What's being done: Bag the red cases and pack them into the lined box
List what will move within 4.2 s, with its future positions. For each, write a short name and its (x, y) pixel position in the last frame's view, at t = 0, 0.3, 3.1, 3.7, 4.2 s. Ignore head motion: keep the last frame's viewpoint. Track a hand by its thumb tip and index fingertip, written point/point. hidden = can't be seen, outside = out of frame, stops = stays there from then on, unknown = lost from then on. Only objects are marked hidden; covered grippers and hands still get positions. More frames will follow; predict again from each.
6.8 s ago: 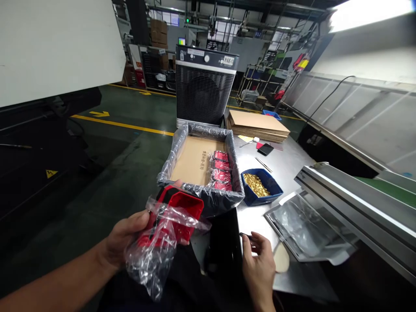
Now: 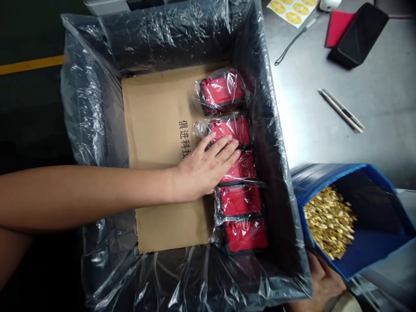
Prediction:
red case in clear plastic bag: (230, 131) (231, 133) outside outside outside
left hand: (212, 188)/(240, 152) (238, 195)/(244, 146) unknown

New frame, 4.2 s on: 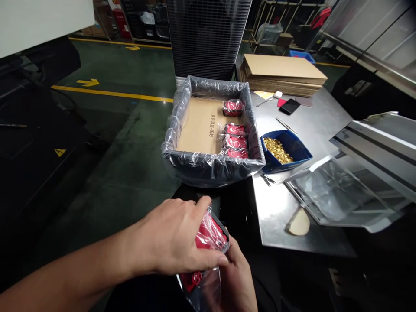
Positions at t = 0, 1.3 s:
red case in clear plastic bag: (207, 241) (203, 223)
left hand: (226, 256)/(211, 206) (194, 236)/(208, 180)

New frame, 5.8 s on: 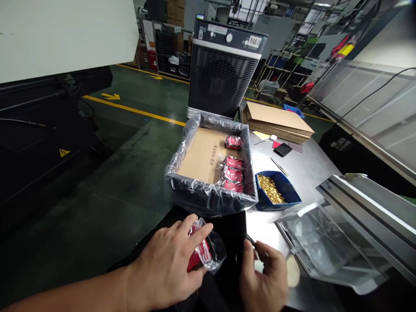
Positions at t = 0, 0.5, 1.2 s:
red case in clear plastic bag: (199, 248) (171, 198) (242, 144)
small metal cutters: (252, 244) (250, 223) hidden
left hand: (196, 263)/(213, 226) (154, 165)/(184, 185) (246, 152)/(246, 145)
right hand: (247, 244)/(257, 245) (250, 223)/(250, 221) (244, 221)/(253, 216)

